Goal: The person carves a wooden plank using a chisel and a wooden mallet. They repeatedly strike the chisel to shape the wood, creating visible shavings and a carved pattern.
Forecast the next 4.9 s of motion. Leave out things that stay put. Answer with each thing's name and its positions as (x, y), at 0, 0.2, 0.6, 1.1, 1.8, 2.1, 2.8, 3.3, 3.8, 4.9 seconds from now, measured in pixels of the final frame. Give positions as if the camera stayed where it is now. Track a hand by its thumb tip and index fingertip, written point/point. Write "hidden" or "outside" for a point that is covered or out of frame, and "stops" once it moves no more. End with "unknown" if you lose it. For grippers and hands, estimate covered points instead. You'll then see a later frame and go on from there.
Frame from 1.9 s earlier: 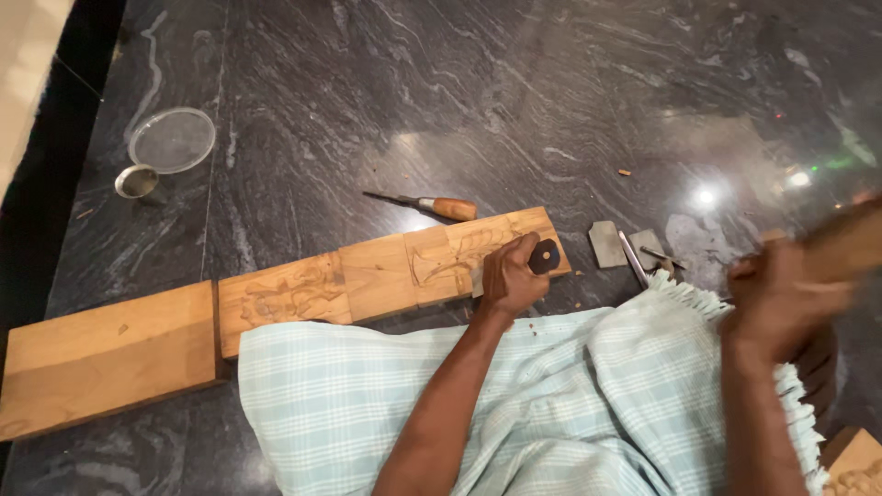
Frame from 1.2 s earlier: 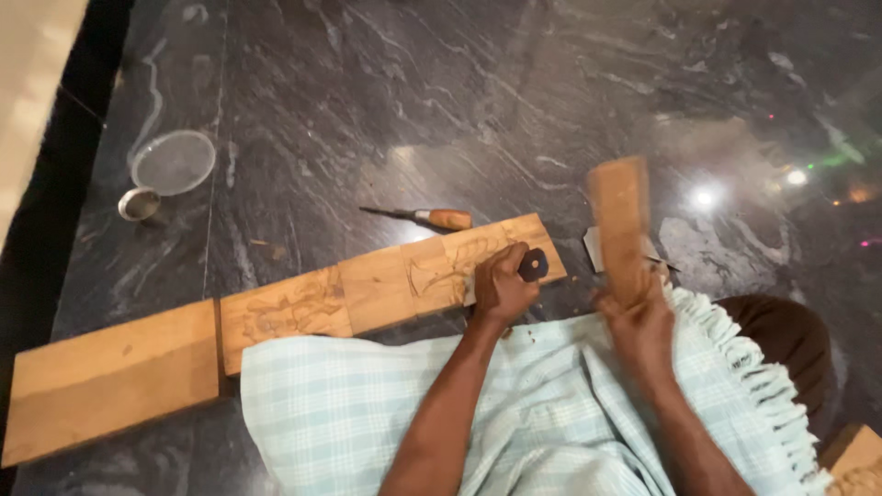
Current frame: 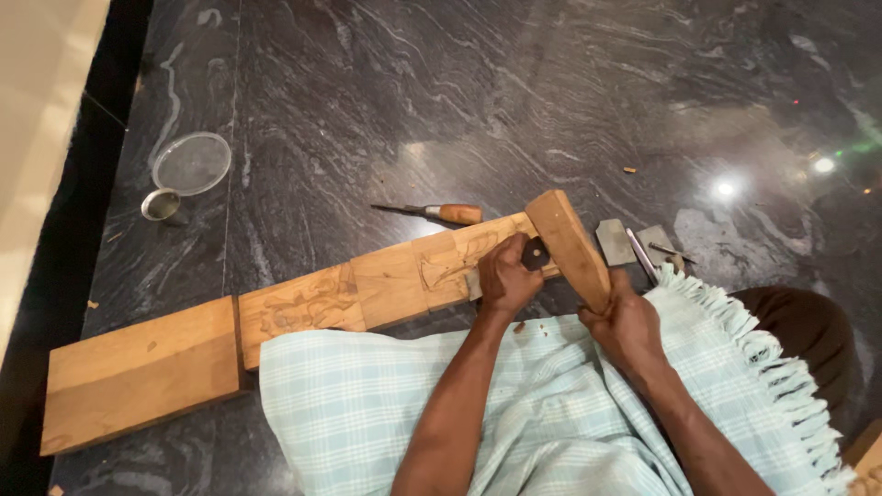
wooden mallet: (572, 255) (647, 224) (654, 226) (676, 221) (706, 199) (797, 172) (572, 242) (585, 231) (649, 197) (586, 234)
black-handled wide chisel: (507, 266) (504, 268) (495, 248) (522, 260) (519, 262) (517, 262) (511, 263) (508, 264) (503, 265) (467, 248)
left hand: (536, 251)/(529, 249) (533, 252)/(528, 245) (523, 237)/(513, 232) (545, 247)/(542, 238) (543, 249)/(538, 239) (544, 251)/(534, 244) (541, 248)/(532, 249) (535, 258)/(526, 252) (535, 247)/(524, 248) (481, 237)/(480, 233)
right hand: (591, 298)/(616, 275) (603, 286)/(629, 270) (609, 268)/(631, 266) (625, 258)/(639, 266) (644, 242)/(679, 229) (723, 219)/(755, 220) (588, 294)/(612, 268) (598, 288)/(617, 250) (619, 257)/(658, 238) (570, 293)/(595, 268)

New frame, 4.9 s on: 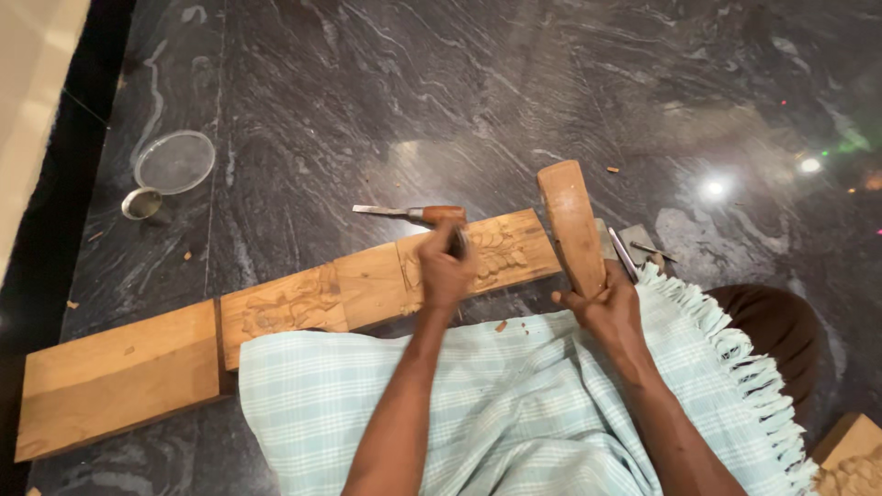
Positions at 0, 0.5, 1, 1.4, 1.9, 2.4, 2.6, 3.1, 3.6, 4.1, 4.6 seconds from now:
wooden mallet: (573, 231) (574, 232) (569, 230) (567, 232) (478, 253) (584, 225) (596, 220) (660, 191) (704, 173) (566, 243) (690, 246)
black-handled wide chisel: (452, 245) (397, 233) (421, 240) (425, 241) (450, 271) (403, 258) (428, 259) (427, 258) (449, 269) (407, 270) (516, 278)
left hand: (467, 234)/(465, 230) (405, 212)/(410, 203) (432, 235)/(444, 227) (438, 231)/(447, 227) (474, 250)/(475, 246) (410, 243)/(414, 227) (436, 249)/(443, 235) (437, 249)/(444, 236) (458, 261)/(462, 248) (384, 242)/(387, 236) (545, 265)/(540, 253)
right hand: (556, 292)/(582, 266) (555, 294)/(579, 265) (555, 294)/(576, 262) (554, 296)/(575, 266) (534, 269)/(534, 245) (571, 290)/(605, 265) (576, 284)/(615, 264) (603, 270)/(653, 248) (602, 259)/(664, 227) (563, 303)/(595, 281) (631, 298)/(657, 291)

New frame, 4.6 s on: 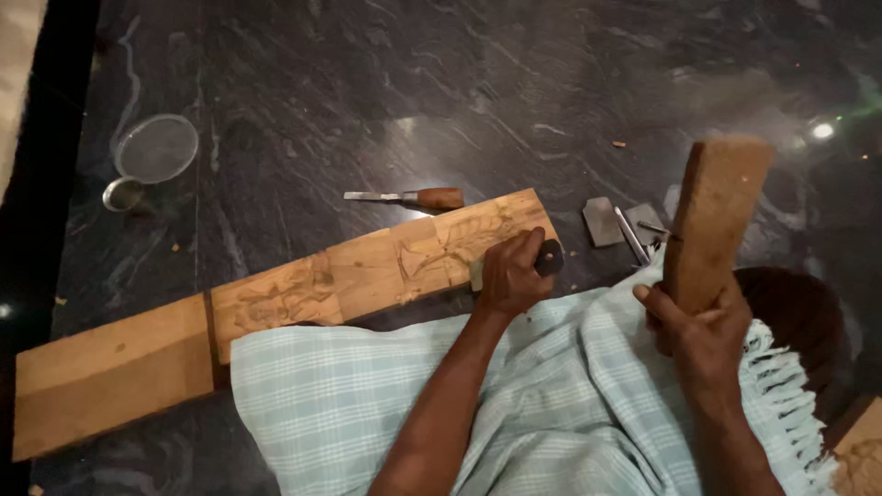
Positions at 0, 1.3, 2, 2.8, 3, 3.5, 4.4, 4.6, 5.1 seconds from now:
wooden mallet: (708, 231) (650, 202) (783, 153) (582, 220) (597, 222) (573, 229) (685, 202) (762, 161) (785, 133)
black-handled wide chisel: (518, 265) (504, 256) (498, 258) (491, 254) (496, 253) (487, 247) (502, 239) stops
left hand: (550, 251)/(544, 238) (532, 244)/(524, 237) (527, 247)/(517, 244) (523, 239)/(514, 236) (525, 243)/(517, 235) (507, 235)/(498, 231) (530, 220)/(519, 223) stops
right hand: (642, 287)/(670, 280) (626, 257)/(655, 254) (690, 220)/(746, 208) (574, 280)/(607, 257) (575, 271)/(602, 261) (569, 289)/(597, 260) (620, 250)/(650, 247) (657, 226)/(697, 219) (677, 183)/(717, 183)

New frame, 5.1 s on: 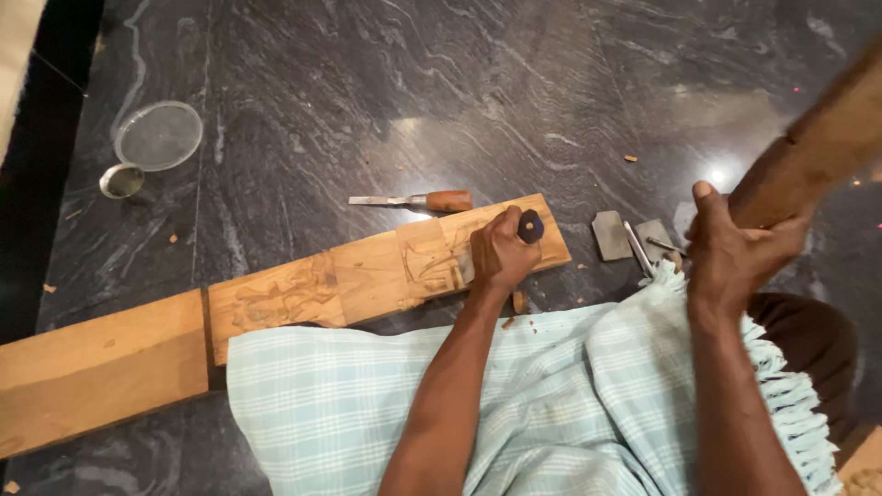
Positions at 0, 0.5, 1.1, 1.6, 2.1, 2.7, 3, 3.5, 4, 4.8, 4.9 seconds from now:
wooden mallet: (806, 154) (758, 163) (633, 196) (819, 194) (582, 220) (577, 229) (579, 228) (572, 230) (570, 231) stops
black-handled wide chisel: (502, 244) (501, 245) (497, 253) (498, 246) (490, 229) (466, 235) (413, 219) (438, 230) (436, 228) (447, 232) (471, 243)
left hand: (534, 225)/(522, 227) (532, 225)/(521, 228) (533, 238)/(526, 234) (531, 227)/(519, 229) (510, 221)/(504, 211) (492, 243)/(488, 233) (454, 224)/(439, 208) (462, 221)/(447, 209) (471, 223)/(452, 206) (483, 232)/(469, 219) (501, 252)/(488, 237)
right hand: (692, 198)/(732, 201) (650, 212)/(667, 211) (594, 255)/(633, 235) (700, 227)/(738, 228) (574, 284)/(607, 253) (564, 293)/(593, 261) (565, 292)/(593, 259) (561, 294)/(586, 265) stops

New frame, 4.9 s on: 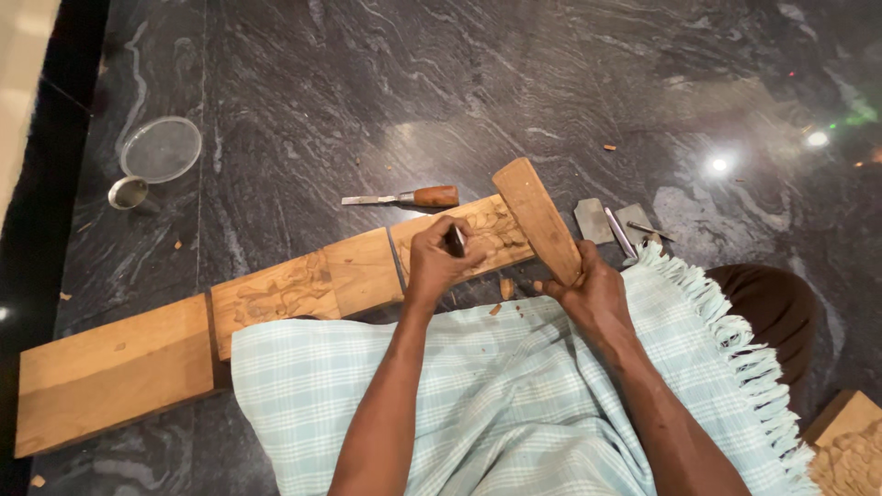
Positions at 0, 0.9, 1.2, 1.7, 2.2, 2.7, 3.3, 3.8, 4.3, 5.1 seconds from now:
wooden mallet: (540, 225) (705, 99) (712, 114) (682, 121) (476, 210) (489, 211) (588, 203) (712, 141) (740, 142) (602, 221)
black-handled wide chisel: (455, 241) (435, 241) (435, 244) (430, 232) (450, 241) (452, 243) (425, 234) (452, 249) (449, 242) (411, 218)
left hand: (483, 247)/(470, 234) (468, 245)/(454, 233) (469, 246)/(456, 233) (460, 234)/(449, 225) (476, 244)/(468, 237) (477, 243)/(467, 240) (456, 233)/(447, 223) (475, 255)/(467, 244) (473, 250)/(467, 242) (435, 208)/(438, 201)
right hand: (538, 286)/(562, 250) (577, 162)/(660, 114) (588, 185)/(666, 136) (569, 202)/(640, 161) (521, 240)/(528, 209) (534, 252)/(546, 221) (569, 268)/(608, 243) (578, 222)/(655, 184) (594, 223)/(663, 206) (574, 280)/(607, 255)

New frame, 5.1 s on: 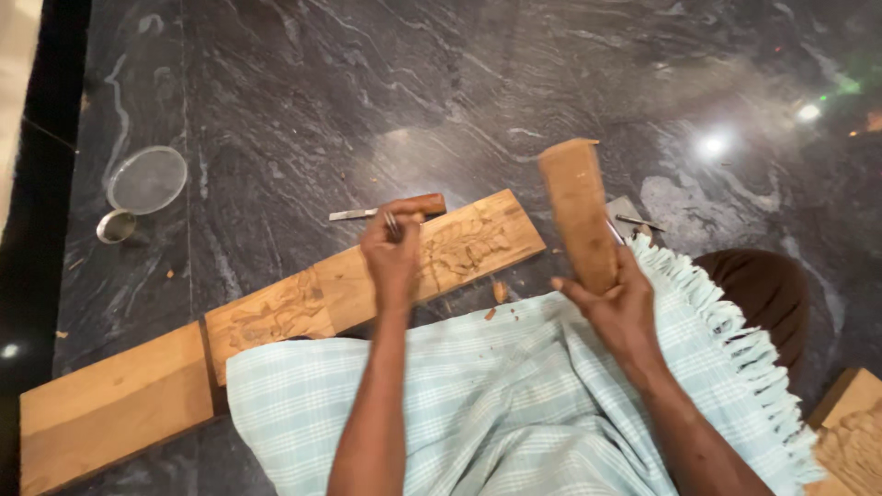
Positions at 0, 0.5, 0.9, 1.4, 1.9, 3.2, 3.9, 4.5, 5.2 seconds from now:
wooden mallet: (582, 220) (652, 202) (644, 198) (622, 194) (527, 247) (626, 207) (603, 166) (605, 186) (549, 217)
black-handled wide chisel: (394, 230) (474, 257) (472, 256) (470, 258) (462, 259) (472, 253) (468, 245) (466, 253) (425, 230)
left hand: (418, 219)/(420, 211) (499, 235)/(493, 233) (497, 238)/(492, 231) (499, 239)/(492, 233) (491, 242)/(487, 233) (499, 232)/(493, 230) (492, 225)/(486, 227) (493, 230)/(485, 228) (453, 234)/(446, 217)
right hand: (559, 280)/(590, 253) (598, 260)/(629, 245) (579, 262)/(611, 243) (560, 269)/(585, 243) (554, 293)/(570, 254) (579, 261)/(602, 253) (570, 232)/(600, 202) (556, 252)/(582, 213) (551, 277)/(575, 247)

